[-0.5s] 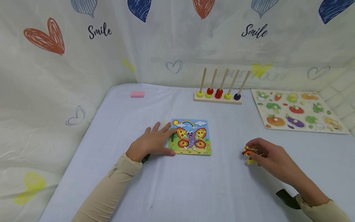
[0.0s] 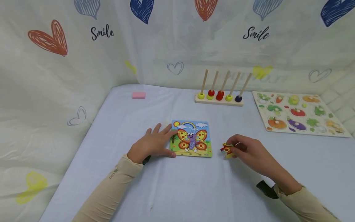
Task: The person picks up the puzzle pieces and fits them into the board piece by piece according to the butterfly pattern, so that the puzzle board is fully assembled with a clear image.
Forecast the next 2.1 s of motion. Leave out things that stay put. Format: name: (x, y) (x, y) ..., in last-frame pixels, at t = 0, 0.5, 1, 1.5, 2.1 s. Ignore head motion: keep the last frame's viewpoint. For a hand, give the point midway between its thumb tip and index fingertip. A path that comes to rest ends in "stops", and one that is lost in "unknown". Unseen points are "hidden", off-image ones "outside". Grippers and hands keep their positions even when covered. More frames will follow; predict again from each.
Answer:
butterfly jigsaw puzzle piece: (227, 150) (209, 145) (205, 148) (204, 148) hidden
right hand: (234, 148) (217, 143) (210, 144) (208, 144) unknown

